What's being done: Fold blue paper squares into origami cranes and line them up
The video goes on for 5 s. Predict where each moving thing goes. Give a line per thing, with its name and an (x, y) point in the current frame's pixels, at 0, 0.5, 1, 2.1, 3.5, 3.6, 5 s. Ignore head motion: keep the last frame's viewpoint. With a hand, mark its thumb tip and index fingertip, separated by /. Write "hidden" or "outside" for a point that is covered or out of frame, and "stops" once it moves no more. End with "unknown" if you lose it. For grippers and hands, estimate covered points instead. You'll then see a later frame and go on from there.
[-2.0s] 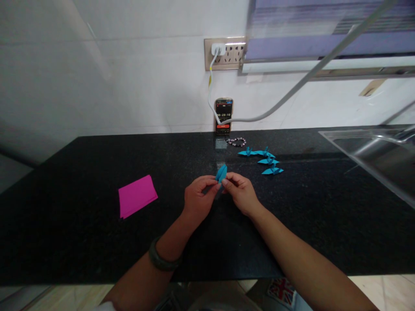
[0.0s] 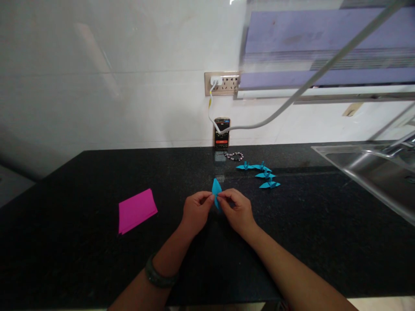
partly folded blue paper crane: (217, 193) (217, 194) (214, 193) (210, 196) (203, 191) (205, 192) (221, 196)
left hand: (215, 197)/(217, 197) (216, 197)/(218, 195) (215, 196)/(216, 197) (212, 194)/(212, 200) (209, 191)/(210, 192) (210, 192)/(211, 192) (218, 201)/(218, 200)
right hand: (221, 199)/(218, 198) (220, 197)/(222, 191) (218, 198)/(218, 197) (219, 200)/(217, 205) (219, 203)/(221, 200) (216, 206)/(219, 198) (228, 192)/(229, 192)

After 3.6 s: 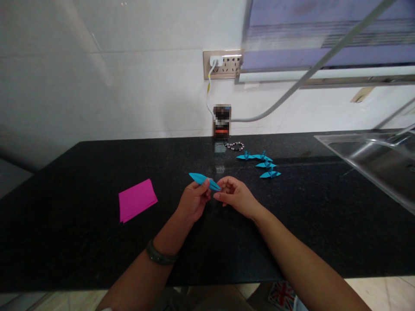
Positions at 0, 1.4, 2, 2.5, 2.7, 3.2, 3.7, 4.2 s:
partly folded blue paper crane: (205, 181) (221, 185) (222, 187) (221, 188) (221, 189) (221, 190) (222, 193) (221, 189)
left hand: (210, 181)/(212, 182) (218, 190)/(218, 189) (219, 189)/(219, 185) (221, 191)/(221, 190) (219, 190)/(221, 191) (219, 189)/(223, 195) (221, 191)/(225, 196) (219, 190)/(221, 194)
right hand: (216, 195)/(219, 187) (228, 181)/(230, 181) (224, 185)/(223, 188) (222, 186)/(225, 192) (223, 186)/(222, 191) (222, 187)/(221, 189) (223, 187)/(225, 190) (232, 175)/(226, 181)

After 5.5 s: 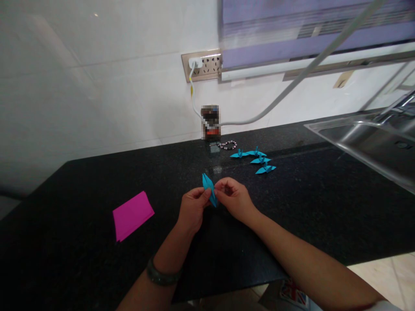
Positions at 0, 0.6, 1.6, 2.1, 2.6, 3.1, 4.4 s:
partly folded blue paper crane: (209, 189) (211, 190) (219, 198) (219, 199) (219, 200) (217, 199) (221, 187)
left hand: (212, 190)/(213, 192) (213, 192)/(214, 193) (221, 199)/(225, 200) (220, 199)/(224, 201) stops
right hand: (215, 192)/(215, 189) (214, 191)/(217, 191) (223, 182)/(220, 184) (216, 192)/(221, 197) (218, 186)/(222, 194) (218, 186)/(216, 189) (218, 189)/(221, 189)

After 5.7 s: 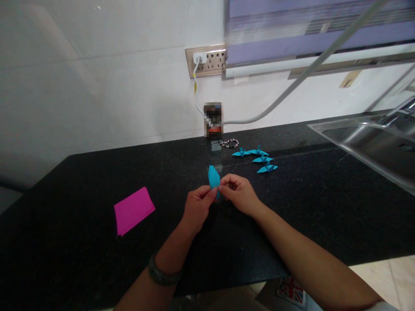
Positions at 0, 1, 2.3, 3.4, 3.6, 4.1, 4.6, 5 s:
partly folded blue paper crane: (215, 180) (217, 189) (214, 185) (216, 188) (218, 186) (215, 185) (217, 195) (215, 193)
left hand: (217, 189)/(220, 188) (216, 192)/(211, 184) (215, 190)/(212, 179) (219, 191)/(217, 185) (216, 188)/(216, 189) (214, 190)/(212, 185) stops

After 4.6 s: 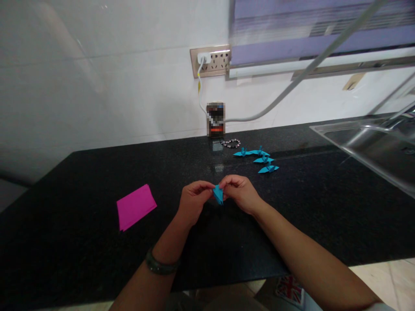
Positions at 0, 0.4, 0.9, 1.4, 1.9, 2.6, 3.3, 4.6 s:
partly folded blue paper crane: (219, 194) (217, 191) (217, 187) (216, 184) (214, 185) (217, 183) (216, 183) (215, 188)
left hand: (213, 189)/(214, 187) (214, 186)/(215, 184) (217, 187)/(219, 186) (216, 185)/(218, 192) (213, 183)/(215, 195) (216, 187)/(214, 185) (213, 188)/(216, 186) (214, 188)/(211, 181)
right hand: (221, 188)/(221, 188) (222, 183)/(219, 180) (220, 184)/(219, 188) (219, 184)/(220, 188) (218, 186)/(217, 186) (220, 186)/(221, 188) (220, 188)/(218, 184) (219, 187)/(215, 184)

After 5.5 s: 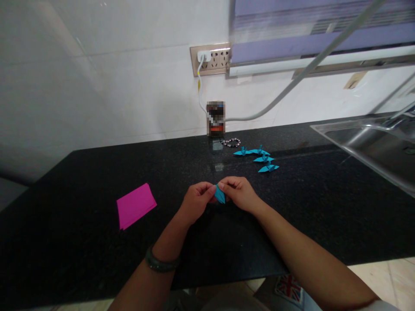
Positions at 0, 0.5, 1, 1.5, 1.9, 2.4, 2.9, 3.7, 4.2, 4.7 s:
partly folded blue paper crane: (219, 194) (216, 188) (216, 194) (214, 196) (218, 181) (214, 179) (215, 180) (217, 184) stops
left hand: (217, 188)/(218, 194) (214, 186)/(216, 185) (216, 186)/(217, 189) (214, 187)/(211, 182) (217, 187)/(217, 186) (216, 186)/(211, 181) (217, 190)/(213, 183) (216, 191)/(215, 188) (217, 189)/(215, 187) (217, 189)/(212, 183)
right hand: (219, 186)/(218, 191) (219, 187)/(223, 194) (218, 190)/(221, 196) (218, 196)/(212, 191) (220, 185)/(220, 187) (216, 186)/(221, 183) (218, 187)/(220, 184) (222, 190)/(220, 190) (222, 189)/(219, 188) (218, 188)/(219, 190)

